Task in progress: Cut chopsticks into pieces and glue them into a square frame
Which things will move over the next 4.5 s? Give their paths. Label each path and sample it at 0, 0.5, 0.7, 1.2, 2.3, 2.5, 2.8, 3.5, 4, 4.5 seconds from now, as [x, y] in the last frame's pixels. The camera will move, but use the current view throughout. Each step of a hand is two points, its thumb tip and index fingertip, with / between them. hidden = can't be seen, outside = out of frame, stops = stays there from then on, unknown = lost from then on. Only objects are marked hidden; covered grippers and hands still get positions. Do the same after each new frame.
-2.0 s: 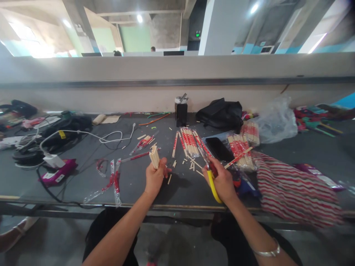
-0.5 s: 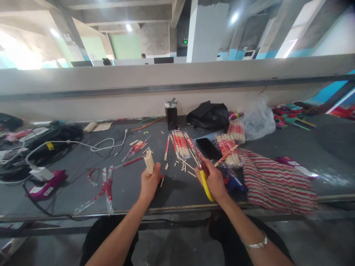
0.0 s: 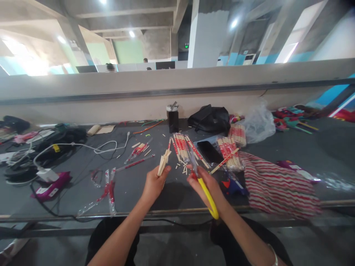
yellow and red handled scissors: [200, 180] [192, 187] [194, 186] [194, 183] hidden hidden [198, 181] [197, 185] stops
bundle of bare wooden chopsticks: [163, 164] [168, 165] [172, 165] [174, 164] [177, 160] [176, 160] [179, 167] [178, 166] [180, 170] [180, 171]
left hand: [169, 168]/[162, 178] [157, 171]/[157, 172] [159, 170]/[160, 170] [160, 167]/[162, 167] [164, 162]/[165, 162] [163, 163]/[164, 163] [166, 169]/[167, 169] [166, 168]/[167, 168] [167, 172]/[168, 172] [166, 174]/[167, 173]
right hand: [191, 177]/[187, 167] [186, 190]/[180, 177] [187, 189]/[180, 176] [187, 187]/[182, 174] unknown

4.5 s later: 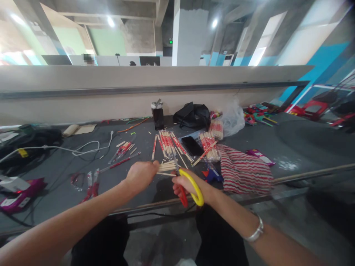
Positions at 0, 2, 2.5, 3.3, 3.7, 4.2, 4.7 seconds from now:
yellow and red handled scissors: [181, 177] [186, 178] [175, 169] [169, 169] [166, 166] [186, 172] [181, 171]
bundle of bare wooden chopsticks: [164, 167] [163, 163] [131, 162] [139, 164] [146, 168] [161, 177] [162, 179]
left hand: [150, 171]/[152, 170] [155, 168]/[152, 170] [145, 161]/[141, 170] [151, 164]/[146, 174] [160, 167]/[156, 178] [173, 183]/[167, 192] [174, 184]/[167, 191]
right hand: [173, 180]/[171, 176] [179, 177]/[177, 177] [174, 168]/[174, 159] [165, 173]/[165, 158] [163, 172]/[160, 156] [186, 182]/[180, 165] [181, 182]/[175, 166]

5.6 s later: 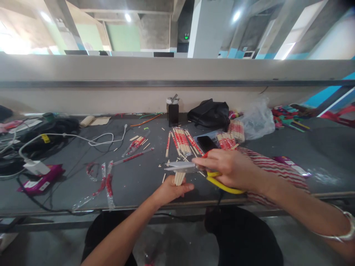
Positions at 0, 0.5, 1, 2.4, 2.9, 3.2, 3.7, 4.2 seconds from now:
yellow and red handled scissors: [204, 170] [205, 168] [201, 170] hidden [260, 166] stops
bundle of bare wooden chopsticks: [179, 178] [179, 178] [178, 179] [138, 157] [137, 164] stops
two loose bare chopsticks: hidden hidden hidden [194, 166] [194, 166] [194, 166] [198, 175] [193, 172]
left hand: [194, 186]/[182, 192] [194, 186]/[183, 192] [193, 184]/[182, 192] [139, 160]/[131, 159] [161, 163]/[156, 155] [178, 177]/[167, 164] [200, 187]/[200, 173] [183, 162]/[185, 163]

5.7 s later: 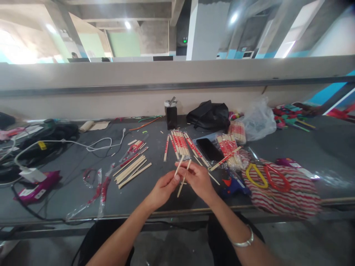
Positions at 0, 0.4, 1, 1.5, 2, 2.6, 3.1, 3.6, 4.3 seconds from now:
two loose bare chopsticks: [181, 174] [167, 170] [167, 169] [167, 169] [140, 155] hidden hidden hidden hidden
single bare chopstick: [207, 171] [207, 171] [207, 171] [207, 171] [201, 160] [225, 159] [184, 183] [185, 181] [219, 174]
left hand: [181, 177]/[184, 182] [172, 178]/[174, 183] [171, 181]/[172, 184] [170, 180]/[170, 185] [138, 167]/[136, 173] [131, 168]/[131, 167] [177, 184]/[181, 178] [179, 181]/[181, 183] [218, 162]/[215, 165]
right hand: [177, 168]/[175, 165] [162, 166]/[165, 169] [165, 170]/[168, 174] [163, 172]/[165, 175] [200, 163]/[201, 165] [229, 157]/[229, 160] [191, 186]/[190, 188] [188, 181]/[189, 184] [227, 169]/[220, 165]

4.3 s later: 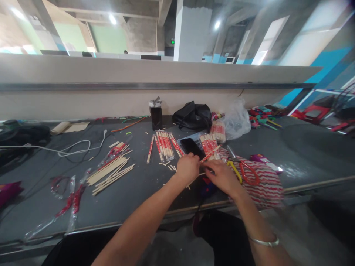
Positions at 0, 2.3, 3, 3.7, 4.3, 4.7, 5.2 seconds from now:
chopstick pair from a red-printed sleeve: [210, 154] [159, 154] [131, 150] [164, 159] [158, 160] [156, 161] [161, 164]
clear red-printed chopstick wrapper: hidden [154, 160] [130, 157] [154, 166] [157, 168] [156, 172] [149, 174]
left hand: [200, 163]/[197, 165] [166, 170]/[167, 171] [143, 166]/[143, 164] [165, 175]/[169, 177] [163, 181]/[167, 181] [158, 176]/[161, 165] [160, 176]/[162, 182]

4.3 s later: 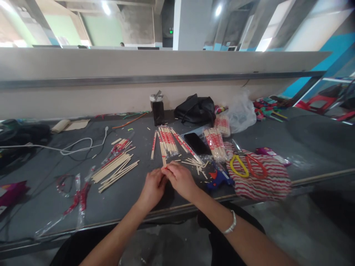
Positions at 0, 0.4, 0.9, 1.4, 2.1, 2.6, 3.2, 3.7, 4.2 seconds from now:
yellow and red handled scissors: [244, 160] [244, 160] [244, 160] [244, 160] [244, 160] [244, 160] [244, 160] [244, 160] [252, 160]
chopstick pair from a red-printed sleeve: [164, 157] [162, 158] [172, 161] [182, 157] [169, 170] [149, 158] [156, 152] [142, 152] [129, 140]
clear red-printed chopstick wrapper: [164, 166] [163, 170] [158, 173] [154, 178] [132, 179] stops
left hand: [168, 177]/[172, 178] [164, 173]/[165, 162] [166, 173]/[167, 178] [160, 174]/[162, 179] [169, 176]/[170, 182] [154, 162]/[157, 160] [162, 166]/[163, 168] [158, 163]/[162, 167] [139, 152]/[142, 155]
right hand: [163, 170]/[161, 173] [164, 175]/[162, 177] [177, 158]/[172, 157] [201, 141]/[199, 146] [175, 157]/[172, 162] [199, 160]/[197, 161] [190, 165]/[190, 168] [214, 160]/[214, 157] [242, 155]/[250, 154]

